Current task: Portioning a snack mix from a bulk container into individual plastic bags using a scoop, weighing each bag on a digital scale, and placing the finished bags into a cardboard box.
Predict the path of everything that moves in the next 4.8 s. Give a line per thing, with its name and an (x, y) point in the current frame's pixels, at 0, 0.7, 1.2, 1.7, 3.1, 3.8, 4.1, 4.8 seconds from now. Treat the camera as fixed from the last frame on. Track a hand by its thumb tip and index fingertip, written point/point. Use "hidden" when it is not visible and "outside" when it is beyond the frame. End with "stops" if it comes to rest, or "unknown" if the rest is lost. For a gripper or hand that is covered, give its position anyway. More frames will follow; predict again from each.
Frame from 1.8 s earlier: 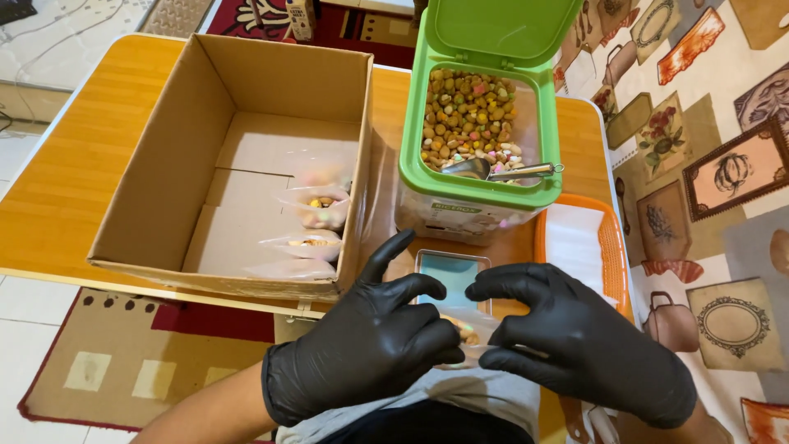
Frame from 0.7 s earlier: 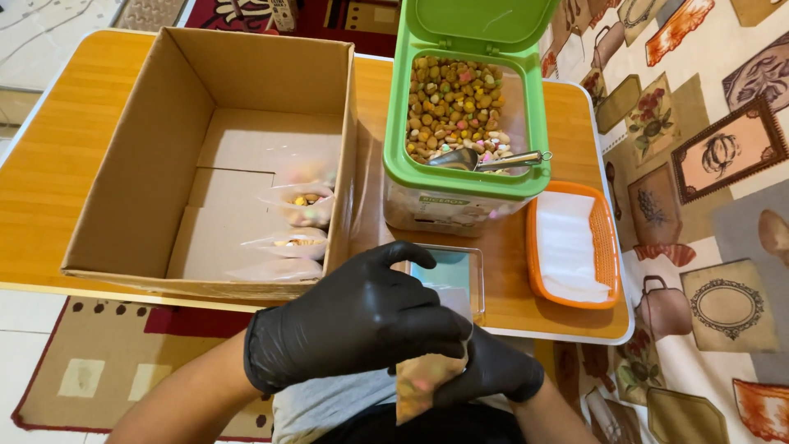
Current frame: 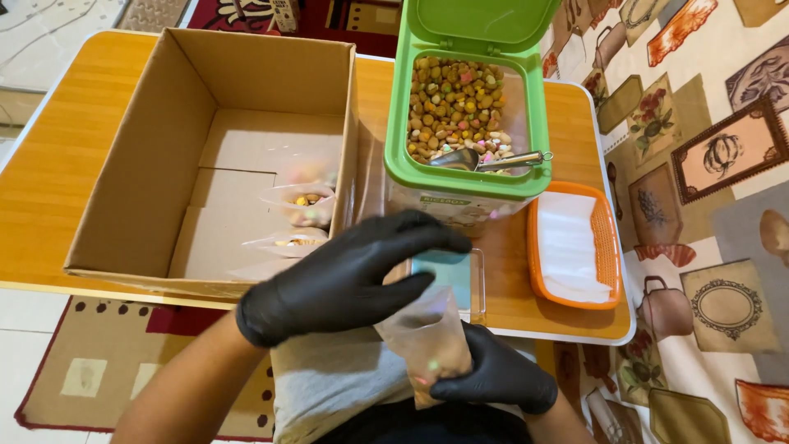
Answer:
clear plastic bag of snack mix: (429, 345) (428, 368) (435, 369) (439, 354) (448, 318) (450, 324) (448, 316) (450, 315)
left hand: (432, 276)/(469, 247) (437, 311)/(421, 299) (446, 338)/(463, 300) (420, 308)/(413, 302) (414, 314)/(412, 300) (414, 311)/(415, 300) (415, 301)/(415, 294) (414, 298)/(419, 289)
right hand: (423, 386)/(410, 320) (445, 414)/(427, 370) (444, 413)/(423, 354) (445, 402)/(428, 321) (448, 360)/(458, 301) (490, 314)/(495, 309) (495, 304)/(497, 297) (500, 300)/(503, 295)

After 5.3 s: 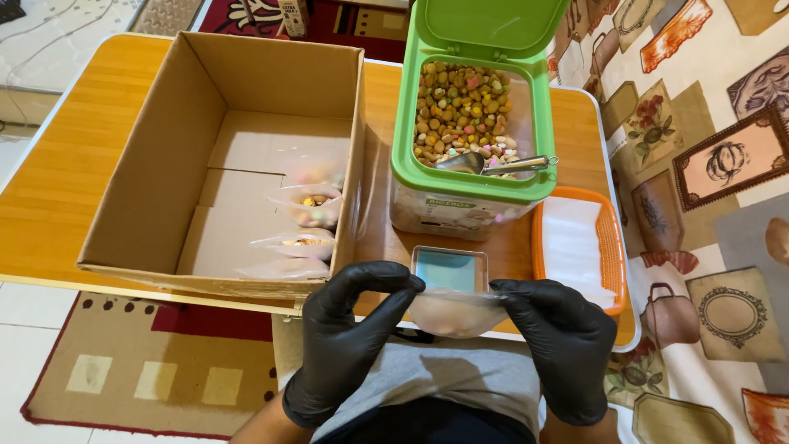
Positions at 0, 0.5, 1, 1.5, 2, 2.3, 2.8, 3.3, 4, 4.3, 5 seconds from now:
clear plastic bag of snack mix: (455, 312) (448, 314) (427, 318) (445, 313) (454, 310) (446, 324) (457, 320) (459, 329) (447, 309) (456, 316) (428, 297)
left hand: (411, 289)/(408, 283) (412, 301)/(409, 291) (386, 293)/(376, 281) (457, 352)/(450, 285) (458, 351)/(452, 314) (458, 355)/(445, 326) (478, 325)/(472, 301) (472, 335)/(467, 336) (432, 307)/(427, 320) (425, 306)/(437, 297) (384, 275)/(388, 266)
right hand: (504, 299)/(508, 292) (495, 296)/(498, 287) (482, 298)/(482, 293) (491, 285)/(487, 277) (435, 292)/(448, 234) (420, 281)/(460, 284) (438, 268)/(466, 274) (422, 272)/(462, 275) (482, 295)/(476, 289) (500, 298)/(495, 292) (492, 269)/(492, 263)

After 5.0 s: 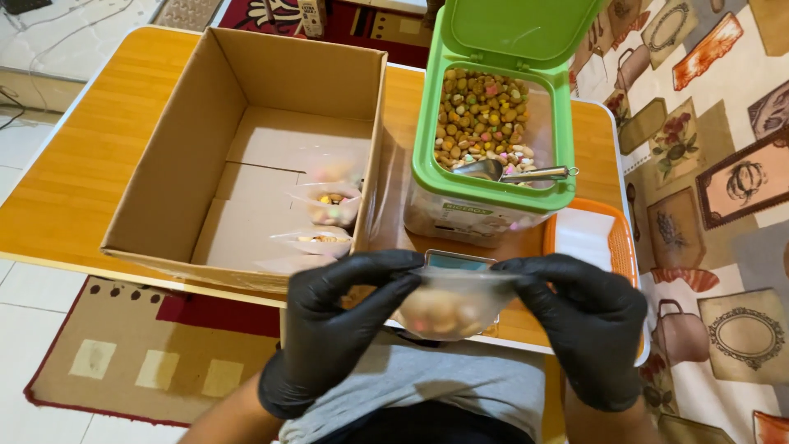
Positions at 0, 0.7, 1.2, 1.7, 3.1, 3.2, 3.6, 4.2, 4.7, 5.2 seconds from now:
clear plastic bag of snack mix: (451, 303) (338, 98) (291, 48) (326, 129) (333, 128) stops
left hand: (410, 279)/(415, 271) (280, 22)/(262, 12) outside (296, 108)/(293, 102) (295, 149)/(291, 144) (293, 150)/(289, 142) (292, 192)/(286, 179) (288, 234)/(282, 209) (279, 243)/(269, 225) (243, 247)/(238, 259)
right hand: (515, 279)/(515, 272) (419, 36)/(438, 30) (341, 9)/(346, 4) (371, 108)/(375, 105) (373, 139)/(382, 143) (370, 143)/(377, 140) (351, 186)/(360, 174) (335, 238)/(340, 215) (336, 253)/(341, 233) (346, 250)/(366, 256)

